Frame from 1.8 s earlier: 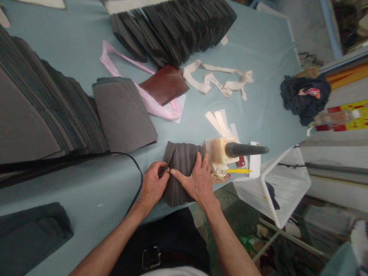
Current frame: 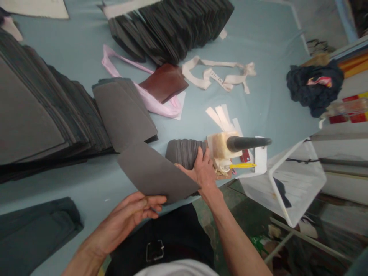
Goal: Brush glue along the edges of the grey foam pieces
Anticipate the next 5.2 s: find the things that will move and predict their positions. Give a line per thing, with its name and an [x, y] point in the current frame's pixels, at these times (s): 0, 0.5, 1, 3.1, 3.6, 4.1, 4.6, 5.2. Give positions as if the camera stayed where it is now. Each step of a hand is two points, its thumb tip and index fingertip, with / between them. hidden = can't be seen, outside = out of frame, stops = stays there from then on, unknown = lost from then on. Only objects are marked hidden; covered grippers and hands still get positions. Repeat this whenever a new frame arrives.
stack of grey foam pieces: [185, 157] [187, 163] [184, 167] [197, 162] [191, 162] [192, 154] [189, 157] [184, 166]
single grey foam piece: [155, 174] [171, 168] [169, 170] hidden hidden hidden hidden hidden
left hand: [147, 198]/[150, 203] [163, 168]/[156, 179] [162, 165]/[163, 165] [181, 174]/[167, 141] [179, 174]/[166, 146] [185, 170]/[174, 155] [179, 155]/[170, 145] [163, 149]/[174, 162]

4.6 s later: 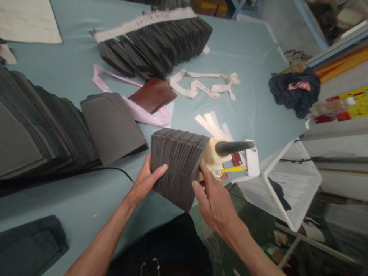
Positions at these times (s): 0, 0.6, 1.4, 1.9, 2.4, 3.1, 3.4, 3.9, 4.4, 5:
stack of grey foam pieces: [178, 165] [174, 175] [173, 177] [175, 172] [173, 169] [171, 171] [172, 171] [172, 171] [173, 170] [168, 169]
left hand: [167, 164]/[161, 154] [153, 158]/[165, 170] [136, 159]/[161, 169] [143, 149]/[160, 161] unknown
right hand: [195, 181]/[199, 164] [188, 173]/[197, 174] [179, 173]/[193, 175] [176, 168]/[190, 174] [173, 169]/[183, 175] [174, 169]/[182, 178] stops

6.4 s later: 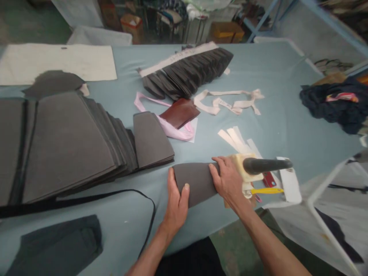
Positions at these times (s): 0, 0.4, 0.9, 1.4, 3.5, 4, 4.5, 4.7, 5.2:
stack of grey foam pieces: [197, 182] [196, 182] [199, 184] [199, 184] [186, 180] [189, 174] [188, 179] stops
left hand: [183, 185]/[170, 170] [181, 186]/[171, 172] [187, 190]/[174, 173] [187, 191]/[173, 176] [179, 177]/[164, 169] unknown

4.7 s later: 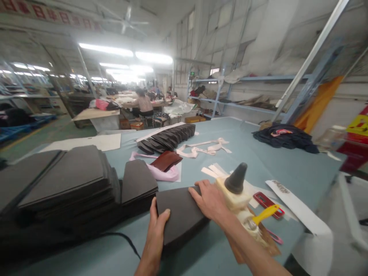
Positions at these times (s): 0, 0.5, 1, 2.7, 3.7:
stack of grey foam pieces: [181, 215] [181, 214] [173, 218] hidden [190, 212]

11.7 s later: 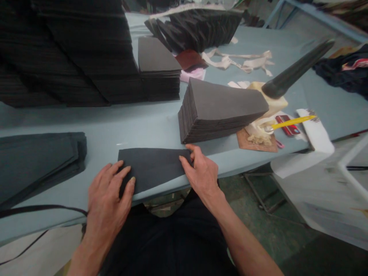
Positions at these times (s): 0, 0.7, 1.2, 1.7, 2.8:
stack of grey foam pieces: [220, 111] [220, 111] [220, 111] [220, 111] [220, 101]
dark fabric piece: [153, 168] [154, 167] [157, 166] [161, 164] [154, 165]
right hand: [184, 157]/[186, 148] [191, 155]/[191, 151] [201, 156]/[199, 155] [198, 150]/[194, 149] [198, 133]/[194, 136]

